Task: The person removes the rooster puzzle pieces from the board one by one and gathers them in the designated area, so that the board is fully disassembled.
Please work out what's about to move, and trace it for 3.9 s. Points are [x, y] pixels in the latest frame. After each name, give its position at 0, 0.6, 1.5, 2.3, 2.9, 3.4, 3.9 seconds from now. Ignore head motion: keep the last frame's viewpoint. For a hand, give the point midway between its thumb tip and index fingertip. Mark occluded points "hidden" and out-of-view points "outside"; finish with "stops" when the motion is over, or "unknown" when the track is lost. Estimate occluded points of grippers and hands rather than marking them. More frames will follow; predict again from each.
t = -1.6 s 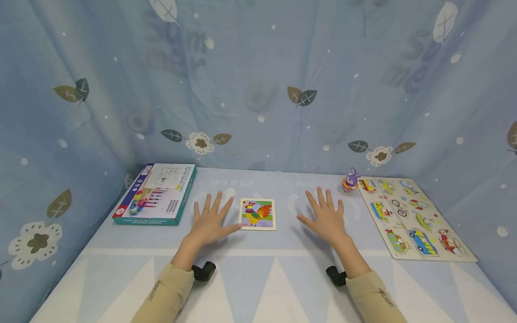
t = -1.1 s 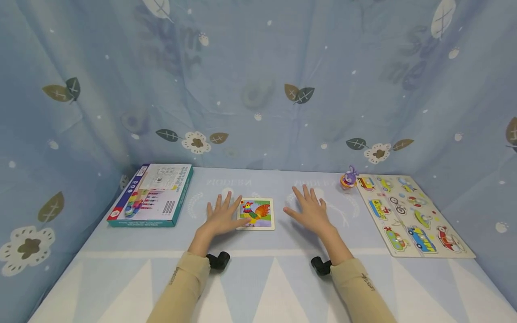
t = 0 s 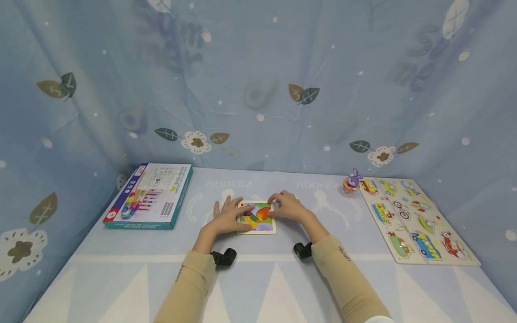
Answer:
green and orange rooster tail puzzle piece: [267, 208] [267, 207] [266, 205] [275, 201] [288, 200] [295, 200] [304, 201]
right hand: [265, 210] [265, 212] [264, 205] [273, 199] [288, 197] [295, 197] [304, 199]

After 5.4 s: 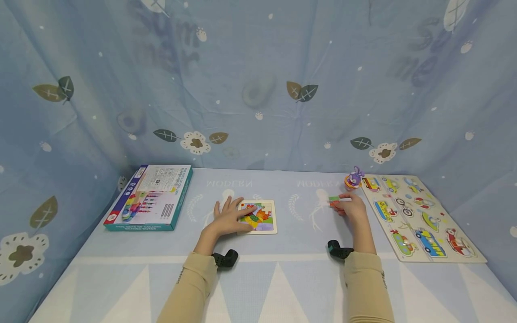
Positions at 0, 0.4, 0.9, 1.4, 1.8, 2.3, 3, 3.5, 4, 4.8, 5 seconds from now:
green and orange rooster tail puzzle piece: [334, 202] [339, 203] [344, 203] [344, 205] hidden hidden [345, 206] stops
right hand: [336, 201] [340, 202] [346, 203] [349, 202] [336, 193] [323, 191] [304, 191] [290, 193] [278, 196] [266, 200] [264, 201]

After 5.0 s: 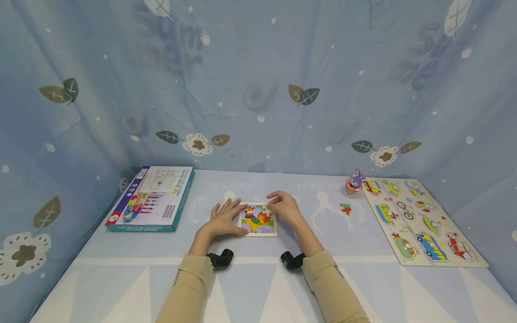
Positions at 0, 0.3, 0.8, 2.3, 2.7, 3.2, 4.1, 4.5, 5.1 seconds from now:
light blue, red and green puzzle piece: [258, 208] [258, 208] [258, 208] [258, 207] [258, 206] [266, 204] [288, 203] [296, 203] [309, 203]
right hand: [265, 203] [262, 205] [261, 212] [259, 207] [260, 206] [269, 202] [291, 200] [299, 199] [312, 199]

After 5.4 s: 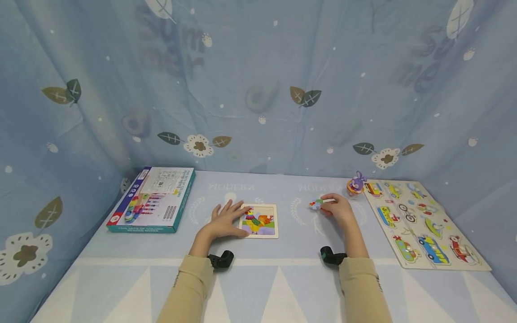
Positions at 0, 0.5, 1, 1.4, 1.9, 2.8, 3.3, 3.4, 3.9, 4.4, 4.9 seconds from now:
light blue, red and green puzzle piece: [316, 205] [328, 209] [334, 211] [340, 211] [337, 212] hidden hidden hidden [339, 212] stops
right hand: [320, 202] [332, 207] [338, 209] [343, 211] [342, 211] [325, 199] [313, 197] [311, 197] [299, 198] [282, 199] [269, 202]

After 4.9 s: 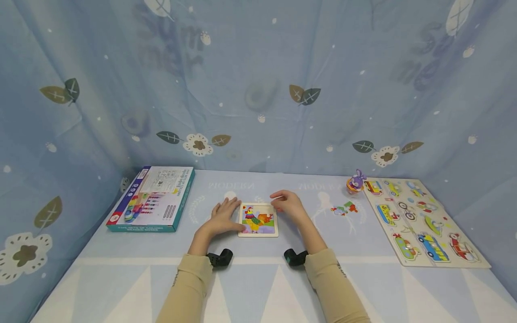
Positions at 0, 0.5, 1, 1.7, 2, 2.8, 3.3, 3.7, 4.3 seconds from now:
rooster head puzzle piece: [249, 210] [249, 210] [248, 211] [249, 211] [250, 211] [259, 202] [269, 199] [276, 200] [286, 199]
right hand: [269, 201] [254, 208] [249, 214] [250, 214] [248, 215] [256, 203] [266, 201] [273, 200] [283, 198]

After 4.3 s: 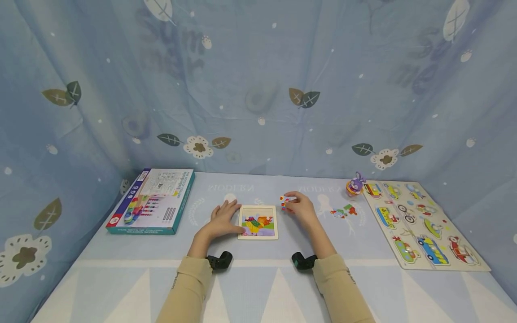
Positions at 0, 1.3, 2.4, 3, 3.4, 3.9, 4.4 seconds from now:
rooster head puzzle piece: [286, 201] [306, 205] [324, 211] stops
right hand: [283, 200] [305, 203] [324, 209] [326, 208] [318, 203] [311, 201] [303, 202]

